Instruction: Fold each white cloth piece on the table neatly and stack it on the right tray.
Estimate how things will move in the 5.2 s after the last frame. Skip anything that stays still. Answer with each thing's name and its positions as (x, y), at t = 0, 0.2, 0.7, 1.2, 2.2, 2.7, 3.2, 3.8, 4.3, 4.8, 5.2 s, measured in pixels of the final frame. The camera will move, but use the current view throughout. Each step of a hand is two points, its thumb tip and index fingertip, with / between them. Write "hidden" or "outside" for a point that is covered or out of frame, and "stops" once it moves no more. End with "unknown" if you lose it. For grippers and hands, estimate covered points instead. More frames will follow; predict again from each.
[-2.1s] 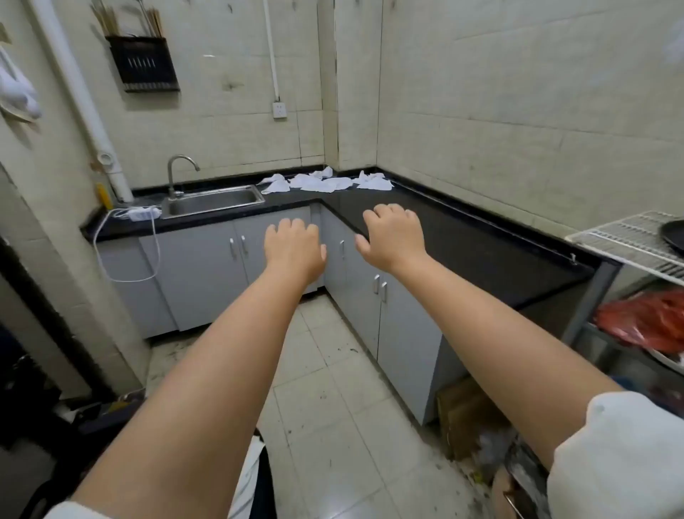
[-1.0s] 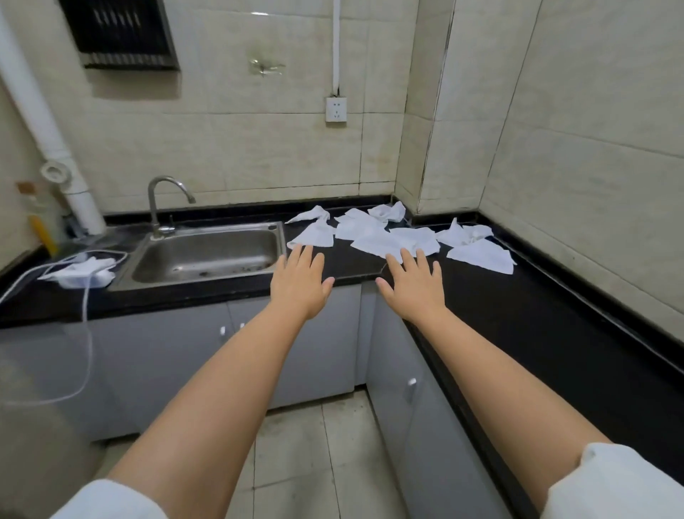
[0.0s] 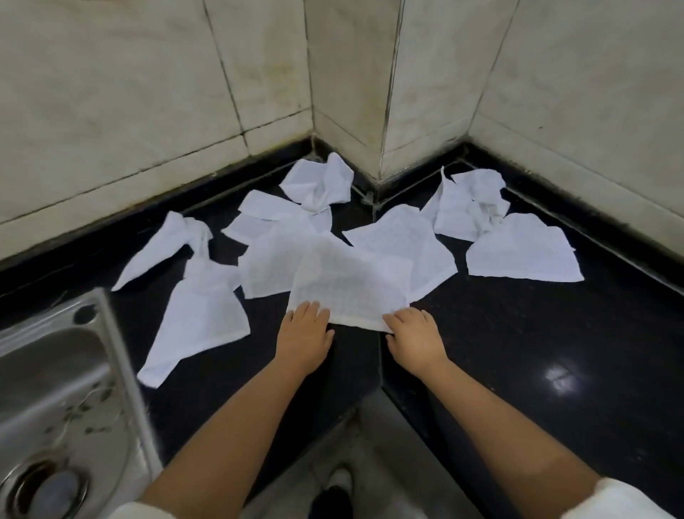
white cloth: (351, 285) (351, 283) (402, 262) outside (598, 469) (587, 471) (609, 467) (624, 484) (621, 483) (630, 473) (584, 442)
left hand: (332, 322)/(326, 301) (326, 319)/(324, 315) (377, 253)/(374, 250) (653, 298)/(637, 300) (571, 383)/(566, 381) (562, 392)/(559, 376) (572, 380)/(561, 374) (504, 441)/(516, 445) (601, 470)/(604, 422) (608, 451)/(588, 400) (499, 394)/(483, 355)
right hand: (388, 328)/(383, 311) (399, 325)/(394, 328) (471, 266)/(462, 268) outside outside outside outside outside outside outside (521, 452)/(521, 427)

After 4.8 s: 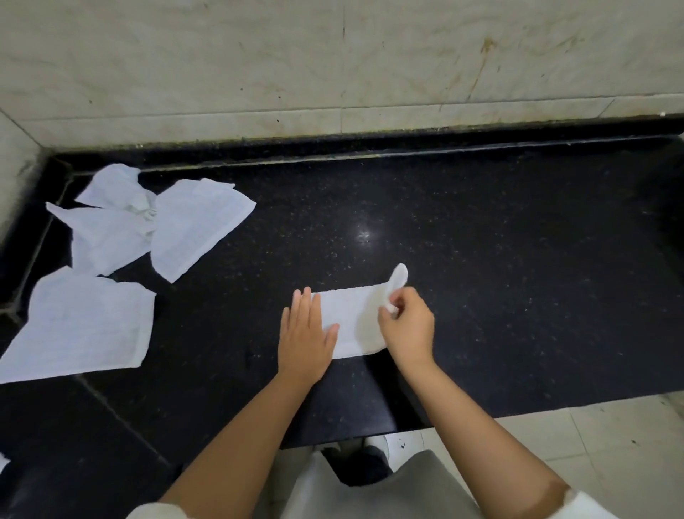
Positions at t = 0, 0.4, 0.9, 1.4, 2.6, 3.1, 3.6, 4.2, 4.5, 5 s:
white cloth: (352, 320) (328, 321) (318, 324) (322, 322) outside outside outside outside outside hidden
left hand: (335, 321)/(313, 292) (255, 364)/(237, 335) (260, 362)/(249, 351) (321, 388)/(308, 364) outside outside outside outside outside outside
right hand: (389, 310)/(389, 305) (313, 369)/(299, 355) (312, 366)/(294, 349) (364, 353)/(354, 351) outside outside outside outside outside outside

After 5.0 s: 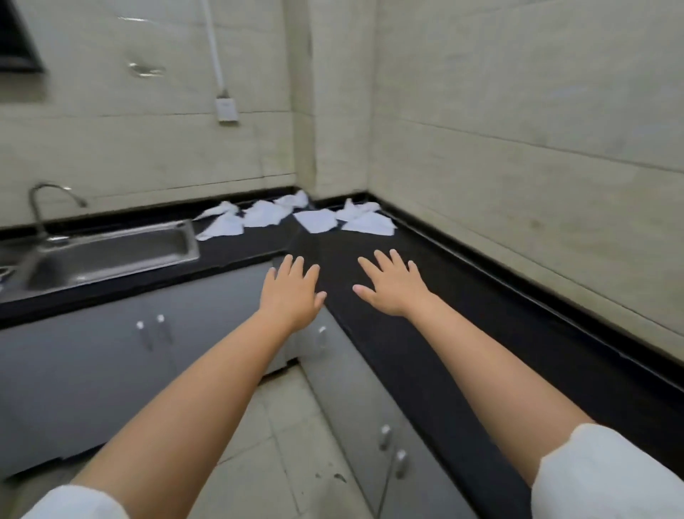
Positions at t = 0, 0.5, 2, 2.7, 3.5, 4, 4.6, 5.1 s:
white cloth: (223, 227) (223, 227) (222, 220) (355, 211) (350, 287) (350, 291) (365, 266) (358, 286)
left hand: (323, 287)/(315, 258) (241, 222)/(234, 208) (199, 216)/(203, 219) (324, 207)/(327, 211) (346, 251)/(347, 256) (349, 255)/(351, 257) (334, 245)/(334, 249) (351, 261)/(360, 262)
right hand: (355, 284)/(360, 255) (271, 214)/(275, 198) (236, 223)/(233, 225) (346, 213)/(350, 220) (376, 280)/(374, 283) (376, 285)/(381, 285) (366, 276)/(366, 279) (363, 289)/(369, 300)

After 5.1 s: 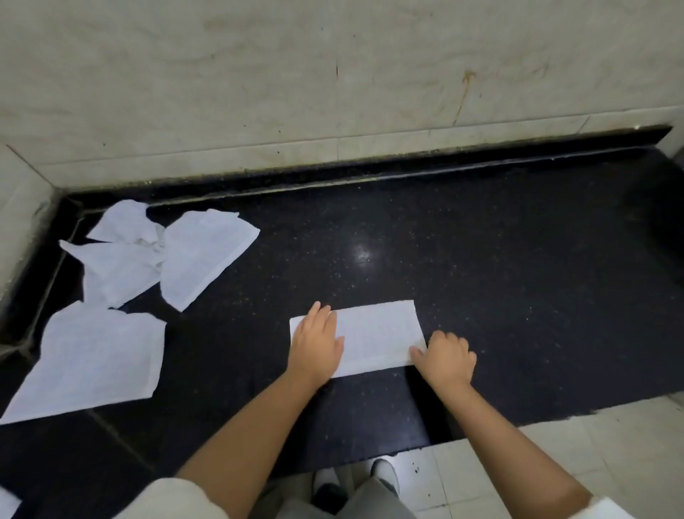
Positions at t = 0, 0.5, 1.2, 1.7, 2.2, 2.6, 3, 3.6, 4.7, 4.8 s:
white cloth: (360, 338) (359, 335) (326, 339) (315, 339) (313, 341) (336, 336) (616, 363) outside outside outside
left hand: (340, 331)/(334, 314) (357, 332)/(344, 303) (305, 353)/(295, 328) (240, 394)/(239, 386) (307, 385)/(307, 373) (316, 380)/(321, 375) (549, 342)/(535, 341) outside outside outside
right hand: (418, 342)/(434, 342) (423, 344)/(434, 342) (364, 314)/(367, 314) (308, 376)/(307, 375) (369, 409)/(347, 384) (371, 355)/(368, 362) (624, 349)/(615, 346) outside outside outside

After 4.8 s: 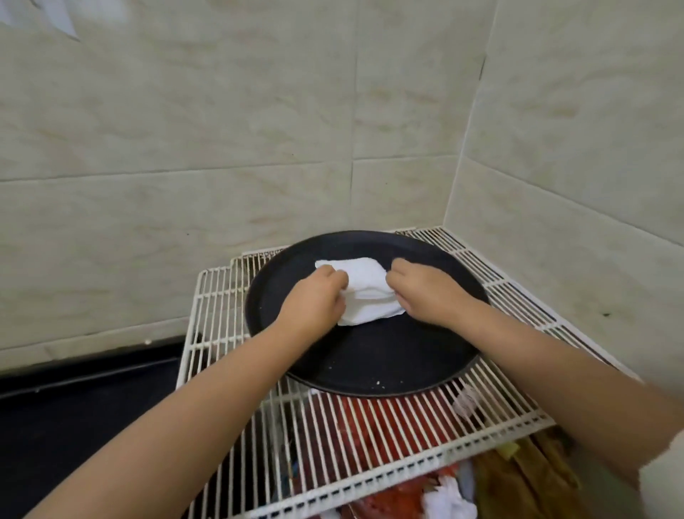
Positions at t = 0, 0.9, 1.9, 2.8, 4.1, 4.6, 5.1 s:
white cloth: (360, 280) (374, 297) hidden hidden hidden hidden hidden
left hand: (336, 292)/(339, 283) (148, 345)/(142, 299) unknown
right hand: (418, 306)/(410, 297) (249, 306)/(250, 277) unknown

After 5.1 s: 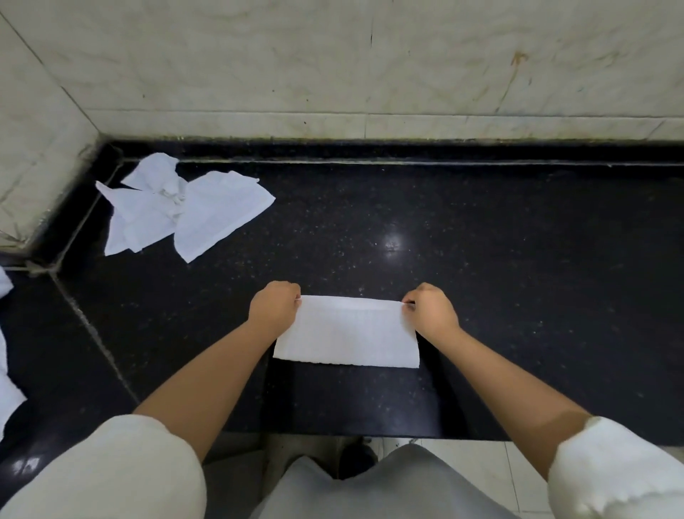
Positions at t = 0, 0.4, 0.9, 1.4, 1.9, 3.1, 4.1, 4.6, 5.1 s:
white cloth: (348, 332) (349, 329) (362, 304) (363, 306) (363, 307) (342, 303) (330, 306) (551, 352) outside
left hand: (296, 291)/(294, 293) (296, 287)/(299, 283) (299, 363)/(299, 354) (361, 305)/(342, 276) (358, 309)/(343, 279) (257, 323)/(257, 303) (320, 337)/(315, 324) (499, 335)/(517, 324) outside
right hand: (414, 299)/(406, 301) (414, 304)/(403, 304) (434, 338)/(426, 328) (430, 316)/(436, 317) (424, 317)/(424, 317) (332, 350)/(321, 335) (360, 334)/(359, 339) (614, 356)/(606, 351) outside

